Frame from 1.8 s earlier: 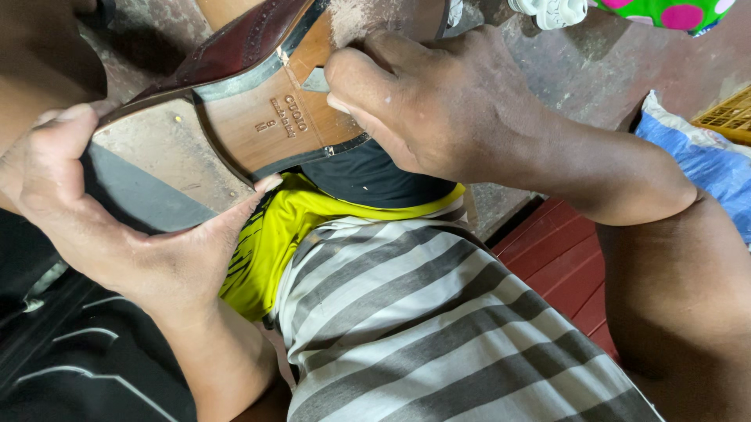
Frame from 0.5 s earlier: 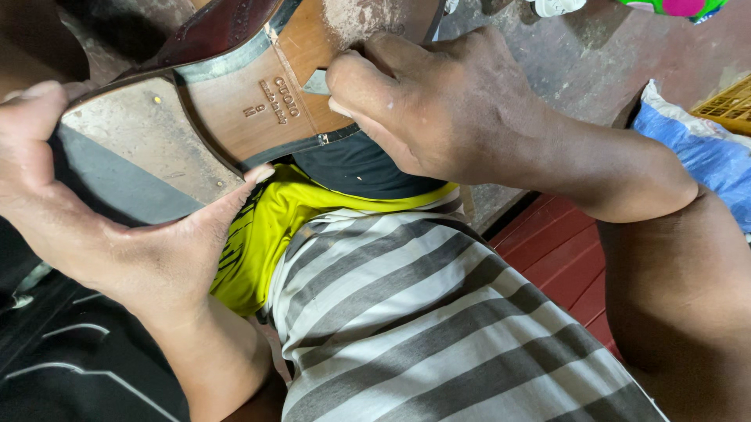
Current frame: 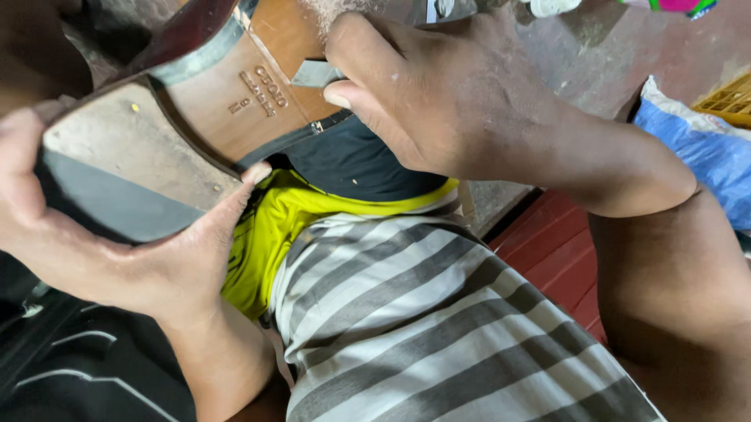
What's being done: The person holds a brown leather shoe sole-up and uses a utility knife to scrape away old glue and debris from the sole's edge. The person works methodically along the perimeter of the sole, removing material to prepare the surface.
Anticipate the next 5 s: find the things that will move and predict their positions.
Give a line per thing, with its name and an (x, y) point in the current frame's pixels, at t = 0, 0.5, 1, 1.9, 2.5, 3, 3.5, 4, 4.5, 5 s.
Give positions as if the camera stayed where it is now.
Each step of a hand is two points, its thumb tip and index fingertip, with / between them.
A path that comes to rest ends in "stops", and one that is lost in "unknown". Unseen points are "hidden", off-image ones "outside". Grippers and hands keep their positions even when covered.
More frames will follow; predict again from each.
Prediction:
brown leather shoe: (252, 77) (255, 70) (246, 63) (242, 71) (240, 79) (245, 80) (244, 80) (248, 80) (247, 76) (245, 74)
metal utility knife: (322, 74) (310, 65) (337, 72) (342, 52) (335, 76) (337, 82) (326, 75) (307, 87) (311, 102) (311, 98)
left hand: (254, 175)/(52, 149) (248, 171)/(46, 129) (233, 166)/(11, 150) (231, 175)/(30, 134) (225, 178)/(32, 130) (227, 178)/(39, 133) (223, 178)/(44, 126) (225, 178)/(54, 125) (222, 174)/(70, 133) (225, 175)/(89, 131)
right hand: (346, 96)/(364, 68) (331, 81)/(347, 59) (352, 95)/(374, 74) (328, 82)/(329, 23) (338, 86)/(347, 55) (335, 93)/(341, 63) (333, 92)/(341, 63) (333, 102)/(342, 83) (354, 108)/(349, 88) (349, 112)/(350, 93)

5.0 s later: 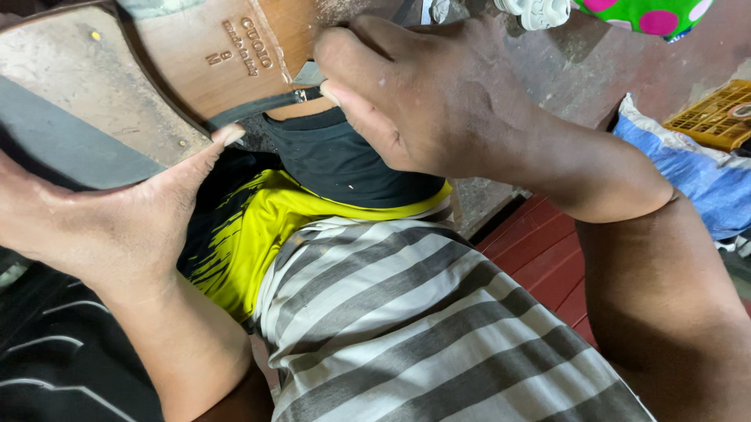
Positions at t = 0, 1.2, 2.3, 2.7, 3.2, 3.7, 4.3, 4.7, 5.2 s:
brown leather shoe: (238, 47) (300, 69) (297, 50) (308, 50) (306, 35) (295, 44) (296, 56) (293, 55) (301, 57)
metal utility knife: (311, 74) (420, 51) (391, 52) (426, 26) outside (400, 36) (378, 43) (372, 46) (378, 46)
left hand: (211, 155)/(63, 93) (305, 175)/(159, 124) (364, 182)/(237, 134) (372, 192)/(250, 134) (371, 192)/(241, 125) (365, 187)/(236, 138) (359, 186)/(243, 131) (357, 185)/(238, 131) (359, 181)/(244, 129)
right hand: (349, 91)/(352, 71) (405, 70)/(414, 22) (371, 80)/(401, 39) (375, 60)/outside (409, 31)/outside (381, 66)/(400, 9) (370, 80)/(395, 12) (372, 80)/(391, 9) (380, 79)/(404, 46)

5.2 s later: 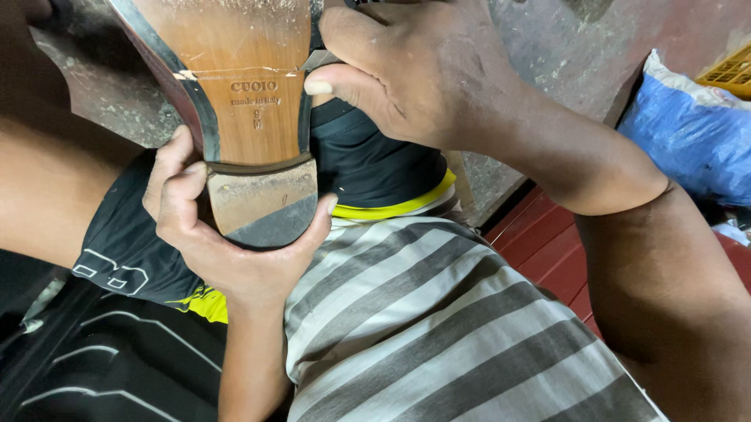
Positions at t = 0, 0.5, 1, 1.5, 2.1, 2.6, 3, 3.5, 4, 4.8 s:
brown leather shoe: (246, 84) (252, 77) (267, 73) (262, 72) (240, 75) (242, 75) (245, 75) (248, 72) (232, 69) (230, 69)
metal utility knife: (323, 59) (355, 59) (376, 47) (410, 10) (355, 52) (327, 60) (349, 66) (358, 57) (347, 73) (326, 74)
left hand: (335, 193)/(198, 171) (335, 187)/(206, 166) (336, 185)/(223, 163) (330, 187)/(217, 164) (315, 200)/(181, 168) (316, 194)/(180, 169) (320, 191)/(185, 166) (322, 187)/(190, 165) (312, 198)/(175, 170) (311, 193)/(169, 169)
right hand: (331, 92)/(351, 53) (329, 75)/(345, 54) (337, 67)/(376, 60) (359, 34)/(365, 41) (360, 71)/(367, 54) (328, 85)/(339, 41) (324, 79)/(330, 36) (323, 65)/(344, 74) (383, 92)/(365, 45) (387, 91)/(338, 47)

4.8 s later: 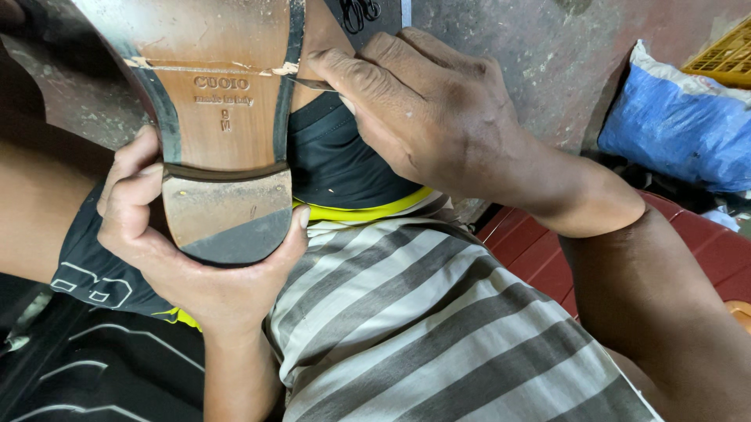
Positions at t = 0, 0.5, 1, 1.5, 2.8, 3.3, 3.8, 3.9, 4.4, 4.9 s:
metal utility knife: (317, 84) (317, 77) (310, 79) (302, 74) (319, 79) (300, 82) (339, 83) (344, 77) (322, 61) (323, 66)
left hand: (305, 203)/(159, 187) (313, 199)/(166, 181) (307, 195)/(170, 176) (301, 195)/(166, 178) (302, 196)/(162, 184) (303, 196)/(161, 184) (301, 195)/(166, 188) (303, 198)/(168, 188) (306, 198)/(173, 190) (307, 198)/(175, 190)
right hand: (378, 99)/(328, 59) (378, 96)/(331, 43) (370, 100)/(332, 56) (352, 81)/(313, 36) (374, 92)/(324, 41) (353, 95)/(319, 44) (350, 96)/(332, 62) (357, 95)/(346, 66) (347, 79)/(344, 56) (330, 89)/(331, 44)

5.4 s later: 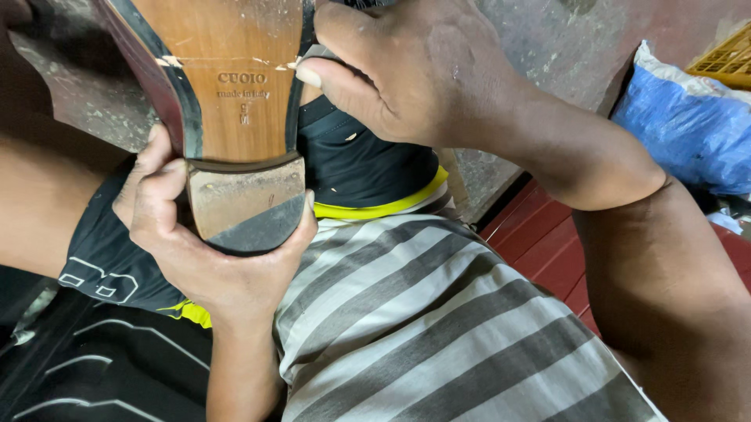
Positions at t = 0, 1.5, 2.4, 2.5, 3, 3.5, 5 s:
brown leather shoe: (232, 77) (253, 114) (222, 192) (227, 198) (226, 210) (236, 210) (253, 211)
metal utility knife: (326, 56) (359, 87) (303, 103) (293, 134) (238, 196) (254, 197) hidden
left hand: (307, 185)/(178, 173) (353, 266)/(213, 219) (11, 115)/(72, 95) (29, 127)/(72, 101) (65, 168)/(102, 153) (78, 169)/(115, 142) (106, 170)/(129, 150)
right hand: (316, 74)/(334, 51) (294, 112)/(308, 47) (307, 143)/(294, 121) (301, 140)/(295, 135) (235, 204)/(248, 167) (261, 205)/(265, 167) (318, 175)/(324, 179)

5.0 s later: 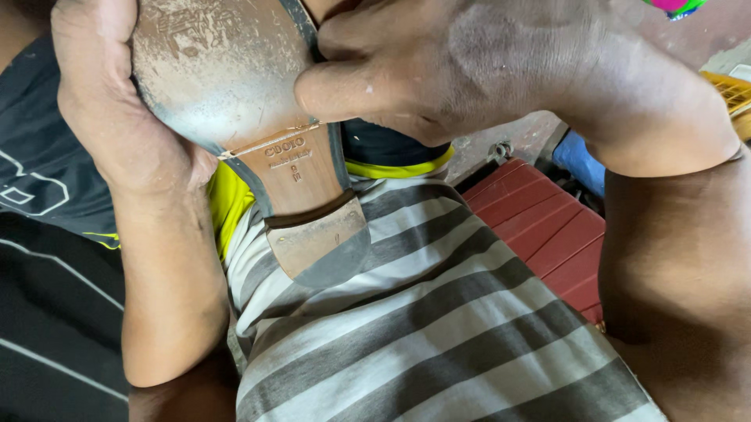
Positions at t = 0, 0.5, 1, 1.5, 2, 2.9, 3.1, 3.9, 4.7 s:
left hand: (100, 7)/outside (108, 4)/outside (121, 14)/outside (132, 10)/outside (136, 8)/outside (139, 12)/outside (131, 8)/outside (136, 14)/outside (150, 25)/(171, 7)
right hand: (379, 87)/(396, 86) (365, 92)/(374, 91) (354, 87)/(367, 83) (324, 135)/(300, 111) (309, 166)/(308, 109) (313, 100)/(350, 47) (333, 99)/(383, 60) (368, 77)/(368, 70) (344, 92)/(369, 75)

